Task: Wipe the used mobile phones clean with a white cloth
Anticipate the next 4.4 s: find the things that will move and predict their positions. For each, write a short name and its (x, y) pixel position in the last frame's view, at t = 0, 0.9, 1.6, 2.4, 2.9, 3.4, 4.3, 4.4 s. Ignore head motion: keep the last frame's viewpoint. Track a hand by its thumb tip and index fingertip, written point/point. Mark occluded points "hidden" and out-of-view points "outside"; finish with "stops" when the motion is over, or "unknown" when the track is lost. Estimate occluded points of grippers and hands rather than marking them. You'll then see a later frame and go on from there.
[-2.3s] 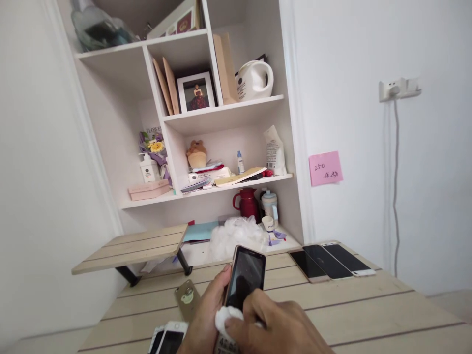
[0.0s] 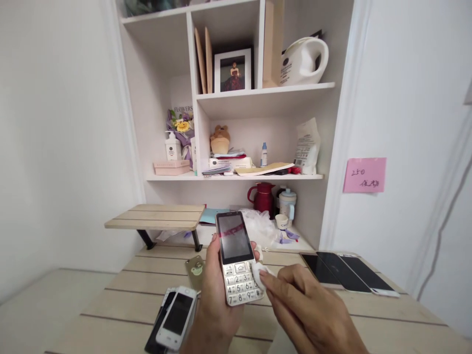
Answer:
gold keypad mobile phone: (238, 258) (230, 258) (241, 260) (250, 269) (261, 273) (269, 285) (284, 296) (276, 294)
white cleaning cloth: (259, 273) (244, 288) (243, 289) (264, 262) (262, 272) (270, 266) (291, 249) (268, 271)
left hand: (224, 237)/(248, 238) (212, 244)/(236, 238) (226, 248)/(250, 244) (234, 247)/(254, 245) (248, 249)/(258, 244) (250, 251)/(256, 245) (266, 251)/(289, 260) (270, 255)/(285, 257)
right hand: (272, 300)/(253, 281) (259, 305)/(244, 287) (262, 302)/(249, 283) (279, 287)/(262, 272) (283, 286)/(267, 281) (295, 277)/(278, 268) (305, 268)/(289, 259) (298, 277)/(281, 270)

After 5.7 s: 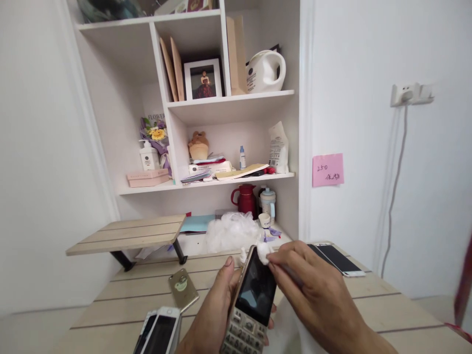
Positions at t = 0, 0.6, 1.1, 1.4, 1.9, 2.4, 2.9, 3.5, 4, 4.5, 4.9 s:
gold keypad mobile phone: (252, 307) (237, 299) (242, 300) (241, 300) (238, 294) (248, 290) (263, 281) (261, 277) (264, 281) (270, 279) (263, 283)
white cleaning cloth: (265, 253) (246, 282) (258, 260) (258, 262) (237, 285) (248, 266) (283, 318) (280, 318) (288, 317) (293, 313) (265, 276)
left hand: (235, 259)/(263, 270) (226, 254)/(252, 261) (227, 255)/(253, 263) (226, 252)/(256, 262) (222, 256)/(245, 263) (235, 285)/(233, 268) (262, 281)/(264, 253) (266, 289)/(263, 253) (269, 296)/(265, 257) (276, 315)/(267, 264) (267, 301)/(264, 258)
right hand: (275, 274)/(263, 273) (267, 289)/(258, 296) (276, 275)/(265, 278) (276, 275)/(266, 278) (257, 295)/(243, 296) (261, 282)/(251, 279) (281, 263)/(277, 258) (283, 269)/(268, 251) (288, 267)/(270, 253) (290, 258)/(275, 242) (289, 287)/(268, 275)

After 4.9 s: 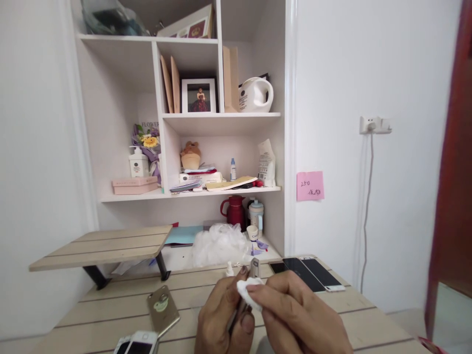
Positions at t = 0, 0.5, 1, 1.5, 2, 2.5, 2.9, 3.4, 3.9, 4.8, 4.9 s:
gold keypad mobile phone: (247, 300) (246, 294) (230, 283) (225, 298) (237, 301) (218, 299) (208, 294) (227, 309) (231, 319) (221, 306) (226, 313)
white cleaning cloth: (249, 292) (270, 330) (251, 319) (253, 327) (262, 336) (247, 345) (246, 348) (267, 350) (273, 345) (225, 322) outside
left hand: (251, 319)/(250, 274) (248, 337)/(244, 274) (228, 306)/(233, 269) (220, 283)/(231, 270) (230, 286)/(245, 275) (197, 268)/(209, 272) (199, 273)/(210, 270) (224, 274)/(239, 285) (231, 278)/(246, 295) (220, 276)/(228, 294) (226, 279)/(235, 297)
right hand: (271, 303)/(251, 291) (261, 276)/(248, 271) (245, 285)/(237, 280) (239, 287)/(233, 284) (253, 275)/(248, 264) (236, 284)/(231, 279) (233, 301)/(227, 295) (253, 282)/(244, 276) (259, 272)/(251, 266) (244, 335)/(226, 340) (249, 306)/(235, 303)

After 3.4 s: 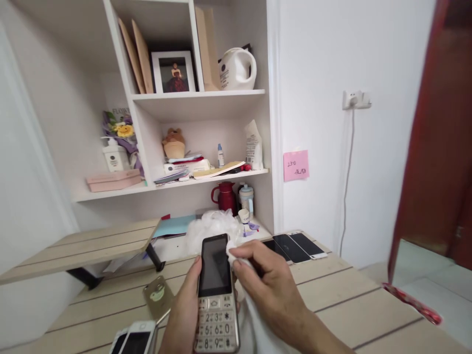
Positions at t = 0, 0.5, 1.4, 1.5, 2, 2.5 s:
gold keypad mobile phone: (217, 293) (220, 302) (209, 291) (215, 297) (214, 287) (199, 277)
white cleaning cloth: (254, 326) (260, 321) (210, 309) (241, 338) (212, 296) (201, 321)
left hand: (212, 260)/(227, 268) (219, 264)/(235, 277) (208, 263)/(216, 279) (215, 265)/(223, 281) (213, 263)/(224, 269) (185, 261)/(202, 256)
right hand: (239, 265)/(230, 260) (246, 254)/(237, 250) (230, 318)/(211, 328) (236, 289)/(221, 289) (232, 303)/(213, 303) (229, 320)/(204, 328)

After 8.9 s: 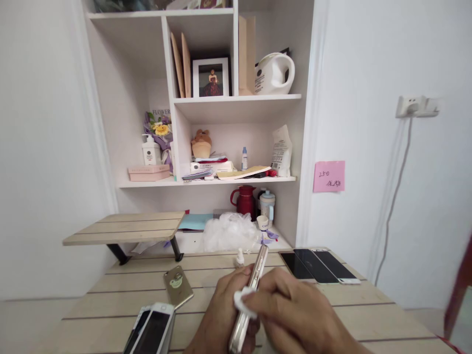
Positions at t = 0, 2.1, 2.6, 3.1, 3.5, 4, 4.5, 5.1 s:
gold keypad mobile phone: (249, 296) (241, 306) (227, 300) (231, 299) (225, 350) (227, 353) (228, 351) (225, 347)
white cleaning cloth: (245, 302) (250, 274) (237, 285) (239, 280) outside outside outside outside
left hand: (257, 285)/(255, 284) (239, 268)/(248, 287) (232, 265)/(239, 282) (231, 261)/(239, 278) (229, 308)/(238, 330) (223, 320)/(240, 332) stops
right hand: (262, 310)/(244, 309) (268, 283)/(252, 278) (256, 294)/(244, 300) (256, 292)/(243, 294) (229, 325)/(217, 322) (249, 339)/(236, 326) (252, 342)/(238, 329) outside

